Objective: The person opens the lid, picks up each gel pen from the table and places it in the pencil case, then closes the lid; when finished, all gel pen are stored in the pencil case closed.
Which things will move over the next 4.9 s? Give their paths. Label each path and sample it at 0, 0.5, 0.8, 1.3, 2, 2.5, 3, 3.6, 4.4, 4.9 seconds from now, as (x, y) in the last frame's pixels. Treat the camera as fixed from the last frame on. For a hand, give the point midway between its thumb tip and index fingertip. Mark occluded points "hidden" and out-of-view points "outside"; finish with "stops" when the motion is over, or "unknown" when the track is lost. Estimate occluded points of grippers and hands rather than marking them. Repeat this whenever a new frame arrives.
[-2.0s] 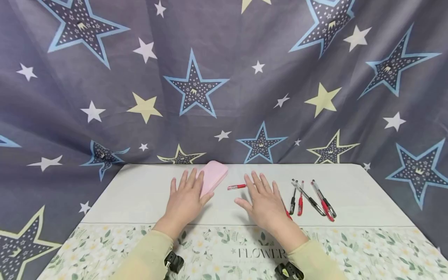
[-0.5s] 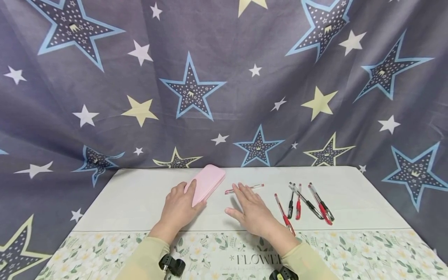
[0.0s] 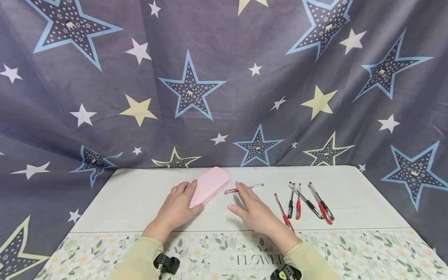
pink pencil case: (209, 186) (215, 192) (218, 195) (222, 202) (222, 204) (220, 203) (219, 201) stops
red gel pen: (244, 188) (246, 194) (249, 195) hidden hidden hidden hidden hidden (258, 211) (258, 211)
left hand: (195, 191) (199, 196) (202, 198) (208, 204) (213, 206) (212, 205) (211, 201) stops
right hand: (229, 192) (231, 191) (233, 191) (231, 195) (228, 198) (228, 199) (225, 202) stops

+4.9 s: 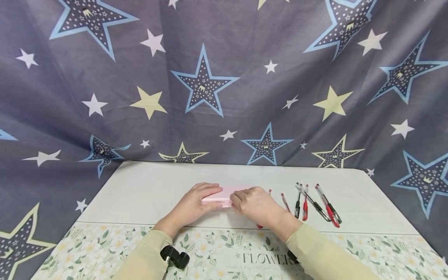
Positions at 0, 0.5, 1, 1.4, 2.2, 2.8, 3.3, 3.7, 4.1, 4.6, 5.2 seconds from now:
left hand: (217, 196) (215, 198) (213, 198) (209, 192) (196, 178) (190, 178) stops
right hand: (229, 200) (233, 198) (241, 196) (242, 195) (245, 193) (244, 195) (243, 197) (250, 193) (262, 194) (262, 200) (264, 205)

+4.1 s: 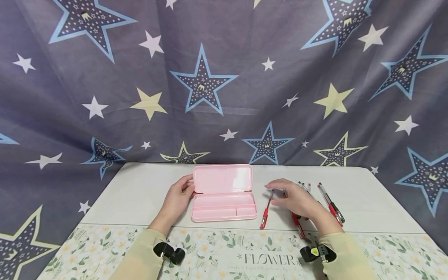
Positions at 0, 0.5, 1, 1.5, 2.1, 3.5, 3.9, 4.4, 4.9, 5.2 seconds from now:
red gel pen: (267, 209) (267, 209) (268, 210) (270, 210) (272, 201) (223, 199) (222, 203) (222, 205) stops
right hand: (264, 193) (263, 200) (265, 205) (269, 207) (272, 198) (226, 200) (223, 202) (223, 205) (225, 202) (232, 197)

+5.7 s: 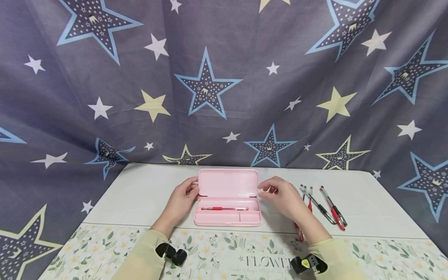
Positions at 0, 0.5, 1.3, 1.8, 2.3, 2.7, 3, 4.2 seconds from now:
red gel pen: (295, 218) (295, 218) (295, 218) (295, 218) (295, 218) (295, 218) (294, 217) (285, 217)
right hand: (254, 190) (269, 191) (282, 202) (285, 208) (287, 208) (286, 206) (283, 208) (284, 215)

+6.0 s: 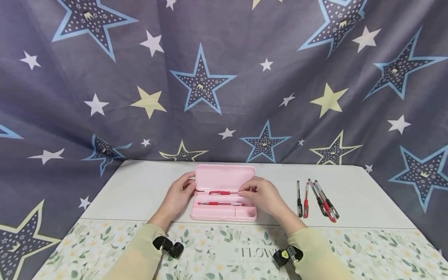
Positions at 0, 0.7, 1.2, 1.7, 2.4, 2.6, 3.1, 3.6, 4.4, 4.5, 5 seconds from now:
red gel pen: (232, 193) (223, 198) stops
right hand: (236, 193) (223, 196) (223, 199) (224, 200) (247, 189) (255, 186) (272, 181) (286, 183) (291, 187) (291, 188) (287, 192)

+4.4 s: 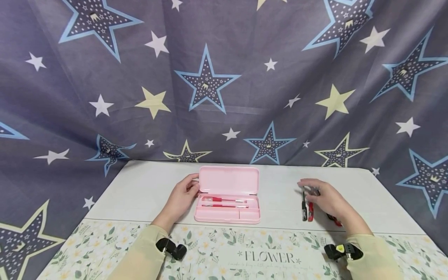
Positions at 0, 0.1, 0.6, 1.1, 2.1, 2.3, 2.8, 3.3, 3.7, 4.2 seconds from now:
black gel pen: (304, 202) (304, 202) (297, 200) (292, 201) (289, 200) (288, 198) (285, 188) (273, 187) (260, 189) (239, 194)
right hand: (296, 189) (296, 190) (291, 194) (288, 196) (288, 201) (287, 198) (285, 190) (274, 188) (262, 190) (243, 195)

